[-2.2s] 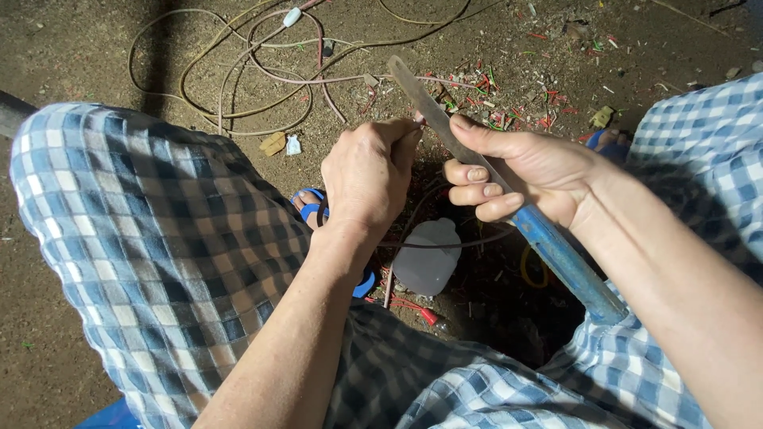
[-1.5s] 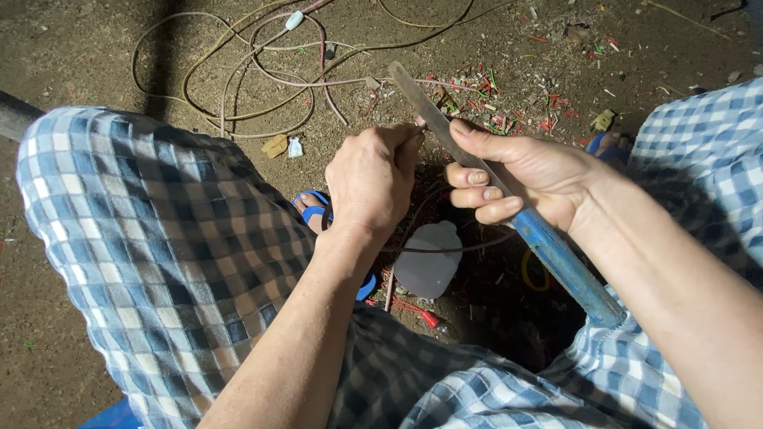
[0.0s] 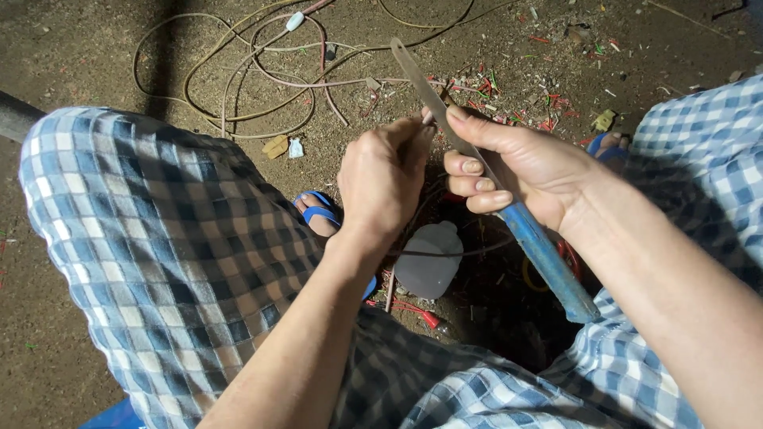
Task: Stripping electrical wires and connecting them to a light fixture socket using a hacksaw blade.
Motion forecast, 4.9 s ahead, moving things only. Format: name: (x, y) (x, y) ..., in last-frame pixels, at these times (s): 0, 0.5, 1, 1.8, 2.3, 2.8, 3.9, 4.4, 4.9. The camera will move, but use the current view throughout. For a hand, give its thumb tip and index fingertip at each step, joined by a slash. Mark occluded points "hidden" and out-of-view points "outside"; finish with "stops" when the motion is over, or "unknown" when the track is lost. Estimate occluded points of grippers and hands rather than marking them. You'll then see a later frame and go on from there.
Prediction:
blue-handled blade: (492, 179) (503, 166) (498, 179) (490, 185) (489, 184) (507, 121) (466, 147) (467, 157) (466, 172)
pink cable with red and green inner wires: (427, 254) (418, 257) (420, 249) (427, 241) (425, 256) (415, 268) (425, 267) (428, 272) (429, 280)
left hand: (418, 146)/(423, 132) (416, 122)/(435, 130) (420, 119)/(424, 128) (409, 135)/(414, 136) (415, 132)/(423, 153) (408, 127)/(428, 149) (431, 167)/(429, 192) (437, 178)/(441, 196) (441, 191)/(438, 202)
right hand: (455, 119)/(435, 118) (472, 107)/(457, 115) (466, 125)/(433, 119) (457, 123)/(438, 127) (455, 128)/(447, 135) (452, 119)/(446, 105) (451, 164)/(454, 160) (461, 167)/(463, 162) (478, 188)/(471, 176)

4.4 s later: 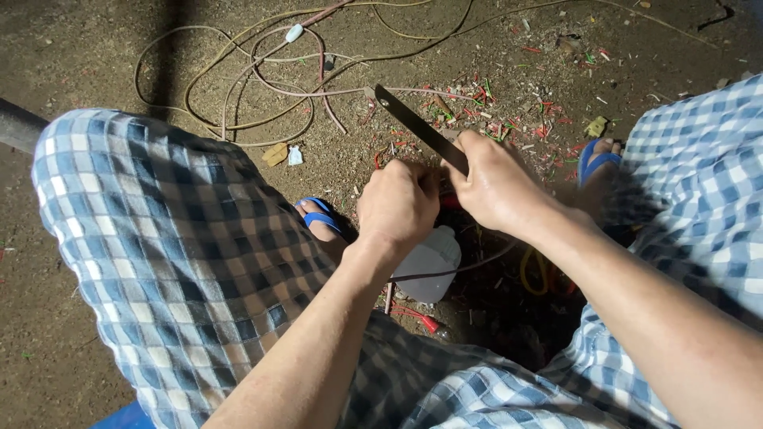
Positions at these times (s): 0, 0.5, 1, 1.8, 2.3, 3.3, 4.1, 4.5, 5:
blue-handled blade: (459, 163) (458, 177) (465, 176) (480, 175) (472, 190) (467, 196) (459, 190) (503, 185) (508, 163)
pink cable with red and green inner wires: (423, 275) (425, 283) (418, 293) (416, 279) (418, 262) (421, 256) (421, 260) (420, 275) (418, 265)
left hand: (430, 183)/(435, 201) (434, 196)/(432, 206) (444, 148)/(454, 152) (411, 125)/(427, 132) (397, 140)/(404, 126) (400, 148)/(411, 136) (398, 158)/(403, 159) (403, 194)/(412, 202) (413, 136)/(423, 124)
right hand: (453, 173)/(456, 168) (470, 193)/(463, 181) (466, 134)/(458, 139) (445, 139)/(438, 80) (428, 158)/(422, 103) (425, 157)/(417, 112) (422, 164)/(412, 125) (463, 132)/(461, 91) (488, 84)/(461, 107)

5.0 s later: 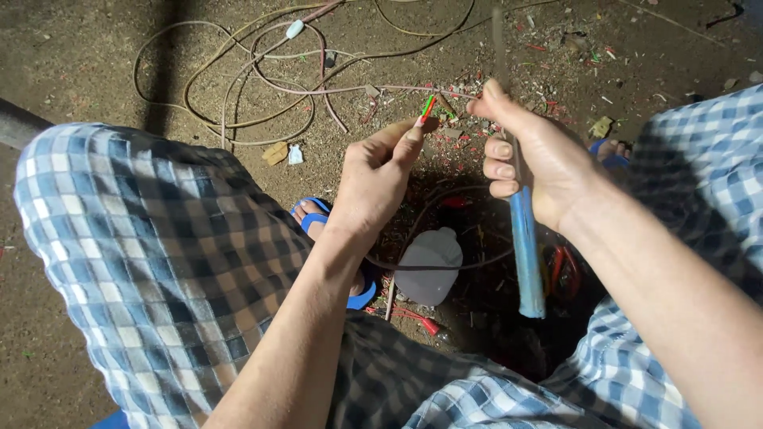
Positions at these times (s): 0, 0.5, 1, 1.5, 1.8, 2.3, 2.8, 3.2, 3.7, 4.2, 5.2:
blue-handled blade: (515, 164) (507, 126) (501, 130) (507, 147) (504, 149) (507, 147) (503, 144) (502, 151) (509, 146) (520, 179) (494, 195)
pink cable with red and green inner wires: (420, 268) (420, 272) (417, 282) (409, 293) (408, 293) (408, 292) (408, 299) (408, 297) (411, 290) (410, 287) (416, 258)
left hand: (416, 136)/(427, 123) (437, 148)/(448, 149) (442, 148)/(455, 152) (437, 145)/(460, 151) (439, 147)/(457, 155) (438, 145)/(457, 154) (437, 140)/(449, 148) (436, 134)/(448, 141) (444, 157)/(449, 145) (415, 133)/(438, 136) (412, 135)/(421, 141)
right hand: (496, 83)/(467, 105) (458, 121)/(456, 128) (453, 132)/(456, 128) (471, 114)/(457, 114) (458, 124)/(456, 126) (464, 122)/(470, 132) (459, 118)/(471, 134) (453, 118)/(458, 133) (460, 120)/(469, 125) (503, 66)/(448, 110) (450, 156)/(422, 121)

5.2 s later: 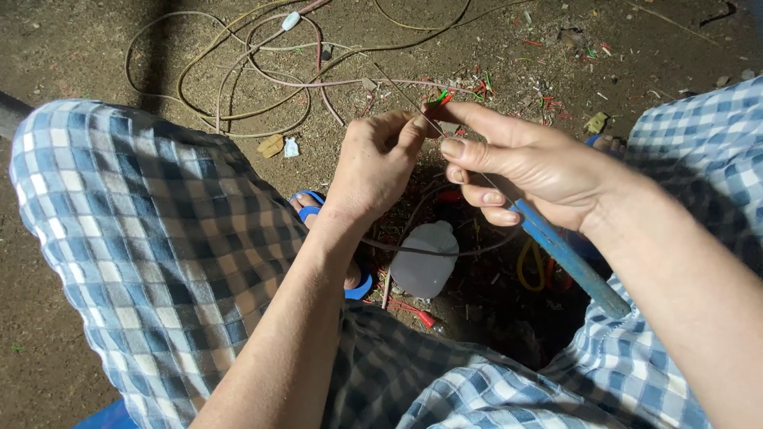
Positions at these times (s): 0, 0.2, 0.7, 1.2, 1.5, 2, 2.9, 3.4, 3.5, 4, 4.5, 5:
blue-handled blade: (501, 188) (492, 191) (482, 210) (464, 227) (463, 227) (458, 213) (466, 225) (474, 221) (475, 220) (479, 225) (481, 226) (497, 205)
pink cable with red and green inner wires: (420, 251) (420, 252) (424, 259) (421, 255) (422, 254) (422, 256) (418, 266) (416, 262) (415, 261) (417, 263) (418, 267) (418, 270)
left hand: (418, 126)/(427, 134) (415, 133)/(424, 129) (418, 145)/(435, 141) (399, 167)/(410, 163) (401, 170)/(411, 169) (398, 172)/(409, 167) (404, 179)/(411, 187) (406, 168)/(412, 175) (405, 171)/(411, 178) (406, 171)/(408, 173) (409, 174)/(410, 170) (409, 155)/(416, 156)
right hand: (459, 147)/(429, 113) (449, 153)/(440, 104) (429, 170)/(433, 126) (409, 184)/(411, 150) (410, 185)/(411, 155) (415, 187)/(411, 133) (428, 177)/(420, 159) (425, 173)/(420, 158) (427, 171)/(422, 154) (423, 171)/(423, 151) (423, 170)/(425, 152) (444, 126)/(432, 159)

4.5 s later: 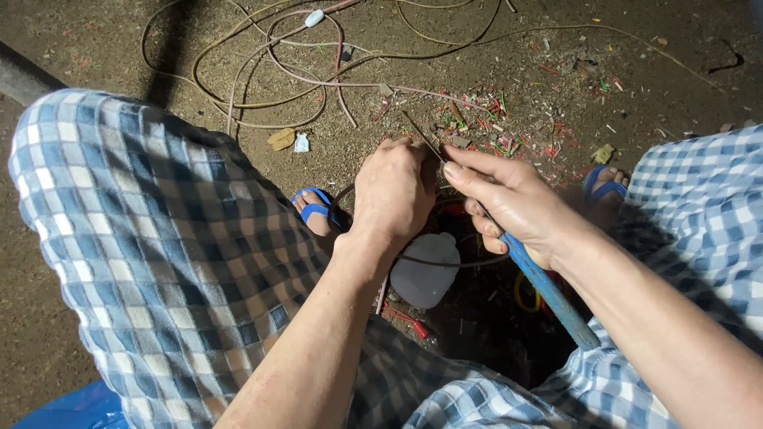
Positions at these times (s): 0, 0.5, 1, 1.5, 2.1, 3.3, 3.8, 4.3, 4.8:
blue-handled blade: (497, 228) (520, 206) (517, 216) (519, 224) (513, 233) (481, 245) (543, 190) (538, 208) (513, 188)
pink cable with red and green inner wires: (427, 263) (430, 265) (432, 263) (431, 261) (430, 261) (427, 274) (425, 286) stops
left hand: (429, 170)/(429, 167) (434, 149)/(440, 152) (434, 148)/(440, 150) (433, 156)/(439, 156) (428, 162)/(437, 164) (430, 184)/(425, 197) (416, 182)/(418, 186) (435, 152)/(448, 152) (453, 157)/(464, 169)
right hand: (447, 166)/(448, 149) (478, 123)/(460, 155) (479, 145)/(449, 145) (475, 156)/(449, 142) (464, 159)/(448, 147) (440, 180)/(442, 169) (528, 112)/(540, 95) (515, 123)/(505, 144) (477, 130)/(491, 153)

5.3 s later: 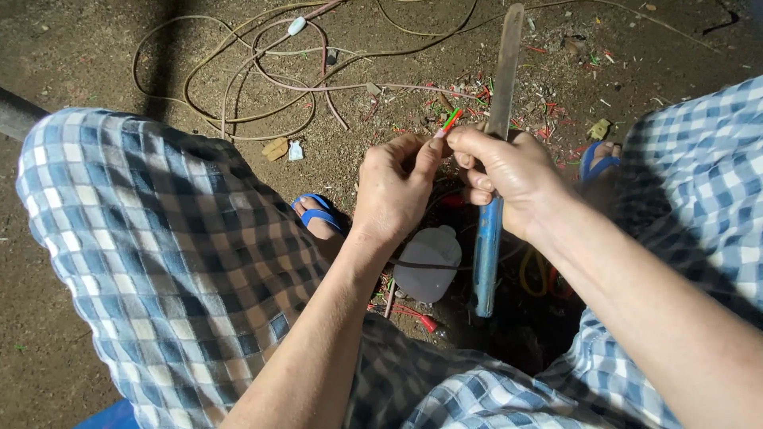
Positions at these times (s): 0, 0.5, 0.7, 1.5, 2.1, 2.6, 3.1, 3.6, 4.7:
blue-handled blade: (495, 163) (494, 159) (496, 150) (475, 165) (479, 170) (481, 179) (491, 169) (494, 183) (508, 214)
pink cable with red and green inner wires: (423, 266) (423, 267) (423, 267) (411, 266) (442, 254) (442, 251) (414, 259) (408, 274) (413, 247)
left hand: (433, 145)/(447, 156) (434, 145)/(444, 153) (432, 149)/(437, 145) (411, 121)/(421, 131) (406, 126)/(418, 130) (407, 132)/(417, 131) (445, 147)/(441, 144) (412, 139)/(417, 138) (376, 115)/(384, 108)
right hand: (442, 136)/(460, 143) (445, 121)/(454, 136) (446, 125)/(455, 136) (422, 157)/(431, 163) (433, 148)/(432, 154) (431, 151)/(438, 150) (442, 143)/(452, 142) (469, 105)/(431, 104) (466, 140)/(411, 161)

